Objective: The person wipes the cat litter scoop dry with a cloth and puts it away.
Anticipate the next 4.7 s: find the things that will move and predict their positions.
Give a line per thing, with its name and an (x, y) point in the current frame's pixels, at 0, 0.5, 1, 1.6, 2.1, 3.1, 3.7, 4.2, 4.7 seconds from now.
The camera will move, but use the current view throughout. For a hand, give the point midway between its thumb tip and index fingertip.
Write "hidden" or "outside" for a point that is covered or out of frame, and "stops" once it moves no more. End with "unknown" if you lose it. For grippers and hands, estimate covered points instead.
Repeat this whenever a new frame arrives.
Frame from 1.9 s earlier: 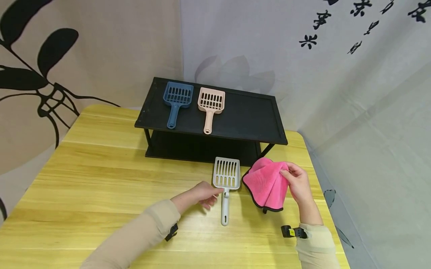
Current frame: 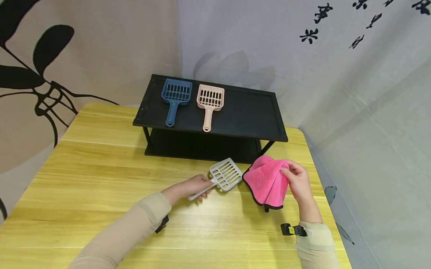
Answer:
white litter scoop: (220, 179) (220, 176) (214, 171) (227, 180) (226, 184) (229, 186) (221, 181) (220, 171) (222, 173)
pink cloth with black trim: (267, 182) (267, 182) (273, 180) (259, 180) (242, 178) (252, 187) (256, 186) (242, 182) (247, 183)
left hand: (208, 185) (202, 178) (194, 173) (206, 180) (210, 183) (210, 185) (203, 180) (205, 173) (202, 172)
right hand: (276, 165) (277, 165) (283, 164) (256, 160) (234, 163) (245, 173) (251, 169) (220, 180) (228, 183)

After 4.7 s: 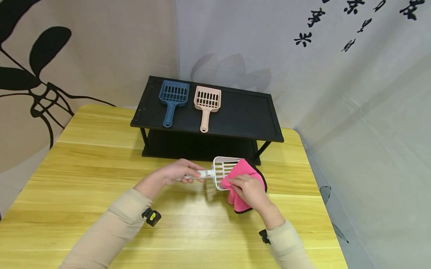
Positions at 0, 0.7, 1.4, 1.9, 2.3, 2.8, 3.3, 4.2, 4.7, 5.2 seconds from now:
white litter scoop: (219, 173) (221, 178) (220, 177) (219, 179) (220, 177) (222, 183) (225, 194) (222, 172) (230, 165) (244, 146)
pink cloth with black trim: (244, 182) (243, 178) (248, 182) (262, 179) (245, 178) (257, 182) (234, 181) (262, 187) (273, 183) (277, 183)
left hand: (199, 172) (201, 176) (200, 176) (197, 178) (200, 177) (197, 181) (202, 187) (194, 172) (204, 164) (219, 154)
right hand: (225, 183) (232, 168) (236, 175) (262, 161) (232, 173) (251, 165) (228, 174) (262, 170) (279, 166) (284, 167)

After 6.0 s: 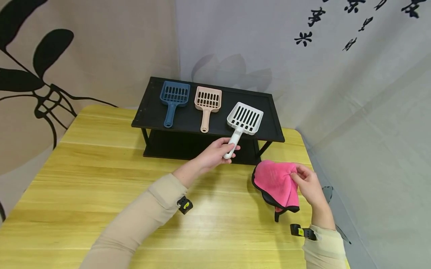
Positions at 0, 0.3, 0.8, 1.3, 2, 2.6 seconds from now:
white litter scoop: (242, 126) (242, 124) (243, 121) (244, 115) (246, 110) (246, 108)
left hand: (231, 143) (232, 148) (234, 153) (242, 148) (245, 145) (237, 153)

